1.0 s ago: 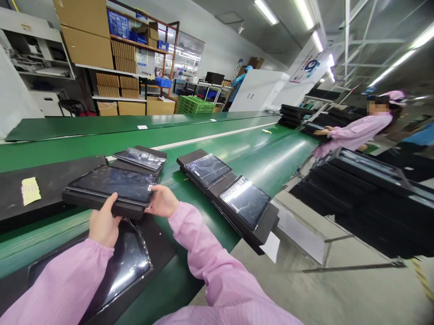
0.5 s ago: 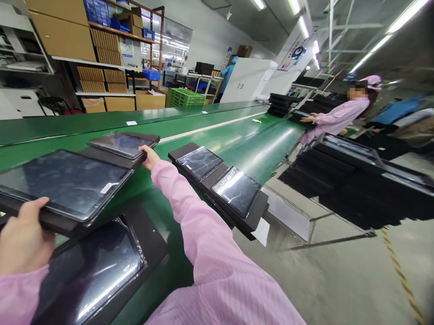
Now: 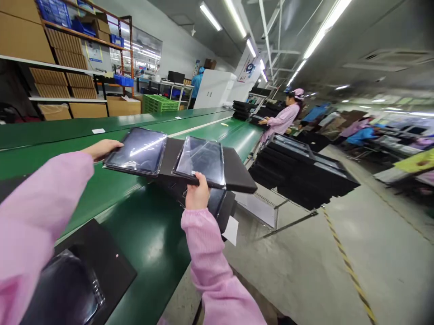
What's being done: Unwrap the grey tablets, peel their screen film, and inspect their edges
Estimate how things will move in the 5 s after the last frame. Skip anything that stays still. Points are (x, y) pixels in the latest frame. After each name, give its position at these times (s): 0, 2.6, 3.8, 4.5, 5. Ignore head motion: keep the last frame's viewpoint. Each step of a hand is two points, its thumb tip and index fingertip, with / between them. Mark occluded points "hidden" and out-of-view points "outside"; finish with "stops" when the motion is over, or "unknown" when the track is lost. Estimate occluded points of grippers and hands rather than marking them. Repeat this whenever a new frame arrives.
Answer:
black foam tray: (173, 161) (178, 175) stops
film-wrapped grey tablet: (138, 151) (162, 161) stops
film-wrapped grey tablet: (201, 161) (198, 191) stops
film-wrapped grey tablet: (58, 293) outside outside outside outside
left hand: (133, 142)/(131, 147) outside unknown
right hand: (196, 173)/(201, 174) (203, 203)/(213, 186) (2, 260)/(7, 253) (15, 323)/outside outside

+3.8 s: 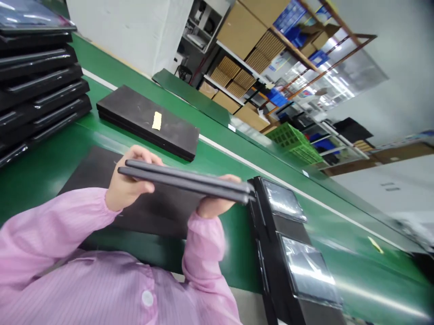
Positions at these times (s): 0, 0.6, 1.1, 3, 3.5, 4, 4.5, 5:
film-wrapped grey tablet: (183, 184) (188, 183) (182, 187) (181, 157) (187, 168) (188, 171) (189, 173) (170, 168)
film-wrapped grey tablet: (188, 176) (200, 171) (200, 190) (204, 157) (210, 173) (212, 176) (213, 175) (179, 166)
left hand: (156, 185)/(146, 164) (185, 145)/(178, 146) (232, 141)/(204, 158) unknown
right hand: (228, 178)/(211, 170) (233, 216)/(203, 179) (201, 181)/(206, 193) (208, 171)/(201, 163) (210, 173)/(199, 166) (213, 171)/(197, 171) (193, 183)/(201, 164) (175, 209)/(182, 172)

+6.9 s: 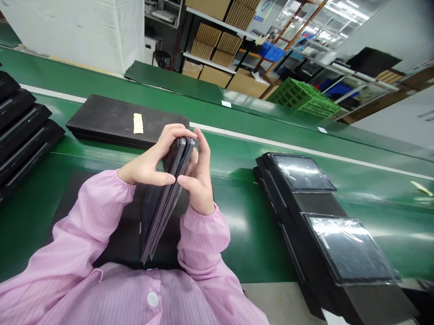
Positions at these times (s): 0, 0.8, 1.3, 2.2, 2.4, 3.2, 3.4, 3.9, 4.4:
film-wrapped grey tablet: (156, 199) (154, 203) (157, 215) (133, 177) (134, 183) (152, 212) (154, 215) (169, 194) (142, 182)
film-wrapped grey tablet: (171, 199) (168, 203) (171, 215) (142, 176) (143, 182) (170, 211) (173, 214) (197, 194) (151, 178)
left hand: (177, 189)/(195, 140) (180, 187)/(194, 148) (187, 188)/(196, 164) (95, 94)/(141, 131) (106, 105)/(147, 135) (133, 146)/(173, 158) (131, 149)/(177, 160) (154, 139)/(163, 148) (105, 99)/(133, 128)
right hand: (176, 169)/(191, 129) (173, 174)/(185, 140) (181, 179)/(187, 157) (128, 229)/(141, 166) (137, 236)/(146, 165) (153, 229)/(167, 164) (152, 229)/(168, 165) (170, 202)/(190, 158) (162, 244)/(155, 206)

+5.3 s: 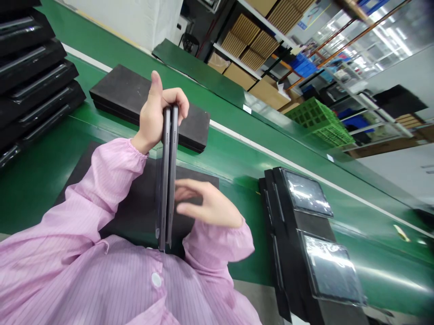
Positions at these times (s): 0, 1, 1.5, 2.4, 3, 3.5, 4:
film-wrapped grey tablet: (164, 176) hidden hidden hidden (147, 161) (127, 160) (109, 158)
film-wrapped grey tablet: (172, 176) (177, 163) (177, 162) (172, 161) (179, 171) (225, 216) (205, 194)
clear plastic film: hidden (177, 163) (92, 163) (170, 133) (179, 171) (225, 216) (205, 194)
left hand: (138, 56)/(184, 119) (156, 193)/(160, 174) (155, 191)/(158, 177) (155, 185)/(156, 175) (159, 200)/(157, 185) unknown
right hand: (171, 207)/(168, 184) (198, 180)/(196, 178) (100, 217)/(102, 222) (191, 187)/(190, 191) (196, 203)/(196, 199) (217, 255)/(226, 244) (192, 220)/(180, 208)

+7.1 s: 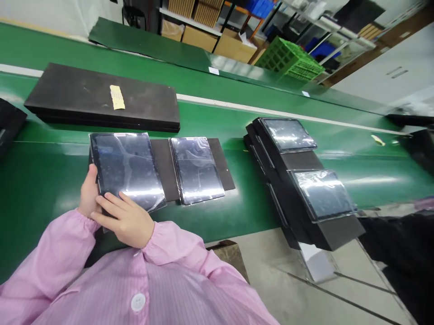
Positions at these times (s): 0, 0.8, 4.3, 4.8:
black foam tray: (163, 170) hidden (324, 155) (324, 155)
film-wrapped grey tablet: (127, 172) hidden (317, 129) (317, 129)
film-wrapped grey tablet: (197, 169) hidden (346, 189) (346, 189)
clear plastic film: (197, 169) hidden (346, 189) (346, 189)
right hand: (108, 218)/(91, 214) (184, 220)/(183, 208) (305, 227)/(305, 228) (334, 219)/(332, 218)

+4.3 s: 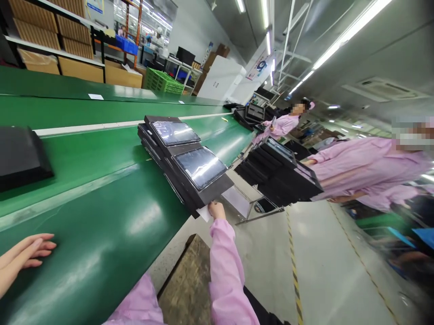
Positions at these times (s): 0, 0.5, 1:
right hand: (208, 198)/(209, 198) (214, 183)/(214, 183) unknown

